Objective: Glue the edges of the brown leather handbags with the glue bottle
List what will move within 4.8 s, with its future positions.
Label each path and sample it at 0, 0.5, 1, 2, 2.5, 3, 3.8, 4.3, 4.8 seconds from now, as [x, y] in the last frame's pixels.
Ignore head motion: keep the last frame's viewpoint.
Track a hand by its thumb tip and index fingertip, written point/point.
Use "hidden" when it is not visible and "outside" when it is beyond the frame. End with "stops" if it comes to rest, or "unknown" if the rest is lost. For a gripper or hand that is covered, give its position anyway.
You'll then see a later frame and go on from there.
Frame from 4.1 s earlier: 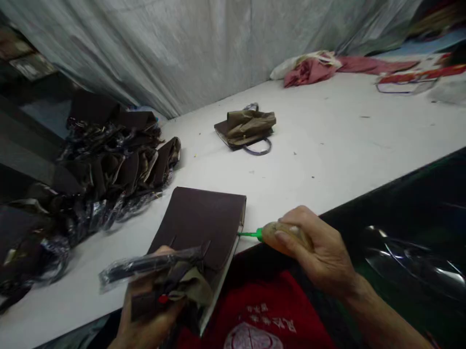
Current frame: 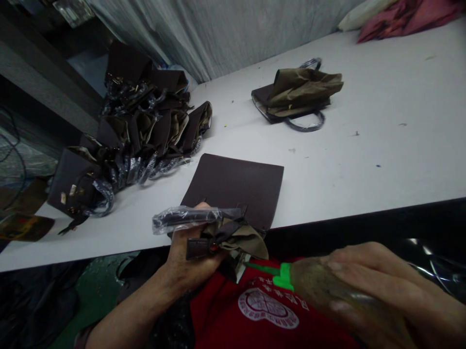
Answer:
glue bottle with green nozzle: [335, 291] [333, 286] [331, 281] [337, 216] [422, 208] [425, 150] [335, 175] [284, 181] [320, 178]
brown leather handbag with olive lining pulled out: [229, 208] [230, 207] [230, 206] [230, 208] [184, 153] [243, 182] [225, 187] [221, 181] [203, 173]
left hand: [226, 239]/[218, 233] [227, 240]/[218, 230] [227, 239]/[218, 231] [227, 233]/[219, 234] [203, 144]/[217, 142] [237, 210]/[234, 218] [217, 201]/[240, 180] [214, 208]/[242, 181] [173, 166]/[181, 163]

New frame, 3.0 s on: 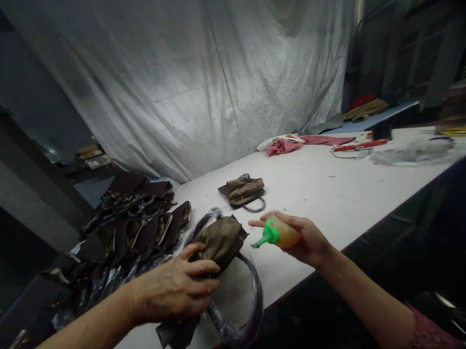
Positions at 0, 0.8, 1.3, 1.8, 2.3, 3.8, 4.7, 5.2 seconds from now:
glue bottle with green nozzle: [282, 234] [260, 253] [242, 263] [254, 257] [238, 280] [290, 262] [287, 244] [285, 248]
brown leather handbag with olive lining pulled out: [210, 271] [200, 279] [198, 274] [185, 270] [191, 266] [203, 286] [218, 282] [219, 283]
left hand: [207, 298]/[207, 306] [196, 296]/[210, 270] [194, 304]/[215, 269] [162, 269]/[168, 265] [166, 248]/[170, 250] [215, 231]/[221, 232] [237, 238]/[233, 236] [232, 238]/[234, 238]
right hand: [274, 217]/[265, 220] [252, 233]/[240, 237] [238, 243]/[233, 250] [247, 239]/[241, 249] [232, 254]/[216, 251] [286, 244]/[282, 243] [284, 237]/[287, 238] [282, 241]/[284, 241]

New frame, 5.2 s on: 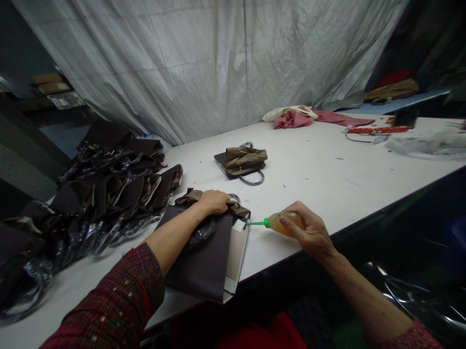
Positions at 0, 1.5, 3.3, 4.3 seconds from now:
glue bottle with green nozzle: [284, 224] [283, 252] [282, 281] [285, 278]
right hand: [282, 217]/[284, 217] [284, 255]/[281, 248] [280, 270]/[281, 273] [284, 269]/[285, 272]

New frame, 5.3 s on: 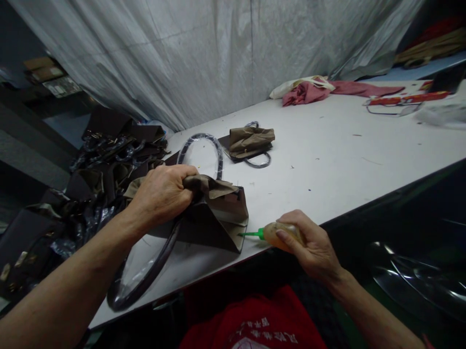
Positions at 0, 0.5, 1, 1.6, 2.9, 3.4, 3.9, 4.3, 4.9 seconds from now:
glue bottle with green nozzle: [281, 236] [282, 240] [281, 237] [282, 236] [279, 246] stops
brown leather handbag with olive lining pulled out: [198, 211] [199, 217] [198, 231] [196, 249] [198, 252] [197, 254] [196, 254] [194, 256] [195, 258]
left hand: [190, 187]/[197, 190] [184, 199]/[194, 199] unknown
right hand: [281, 228]/[281, 226] [279, 230]/[278, 230] [279, 231]/[279, 231] [278, 229]/[278, 227] [277, 237]/[276, 236] [276, 242]/[274, 238] [275, 241]/[275, 241] [277, 238]/[277, 241] [279, 235]/[279, 237]

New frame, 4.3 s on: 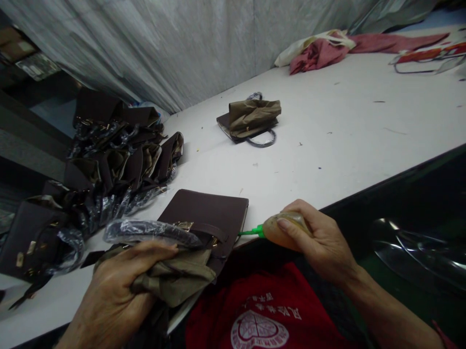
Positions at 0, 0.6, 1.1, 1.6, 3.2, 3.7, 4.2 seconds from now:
glue bottle with green nozzle: [285, 230] [286, 228] [290, 244] [290, 245] hidden [286, 290] [290, 262]
left hand: [154, 271]/[173, 253] [162, 275]/[174, 258] [158, 269]/[177, 254] [159, 266]/[180, 253] [172, 268]/[193, 252] [175, 265]/[194, 252] [171, 265]/[192, 250]
right hand: [284, 221]/[284, 224] [286, 218]/[286, 220] [288, 236]/[284, 236] [288, 236]/[286, 239] unknown

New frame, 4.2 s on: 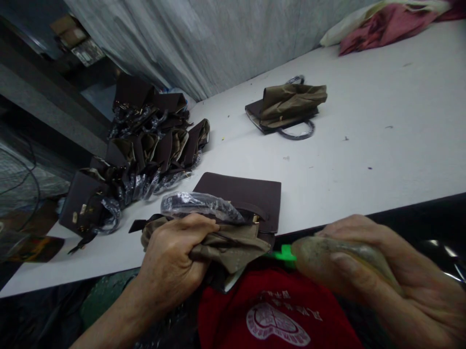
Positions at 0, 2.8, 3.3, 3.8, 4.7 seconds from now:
glue bottle with green nozzle: [336, 264] hidden hidden [329, 191] [241, 217]
brown leather handbag with olive lining pulled out: [229, 221] [265, 99] stops
brown leather handbag with wrapped handles: [195, 143] [188, 136] [180, 134] [173, 147] [190, 180]
left hand: [201, 244]/[221, 232] [198, 150]/[193, 146] [167, 135]/[166, 134] [156, 134]/[175, 128] [166, 121]/[177, 115]

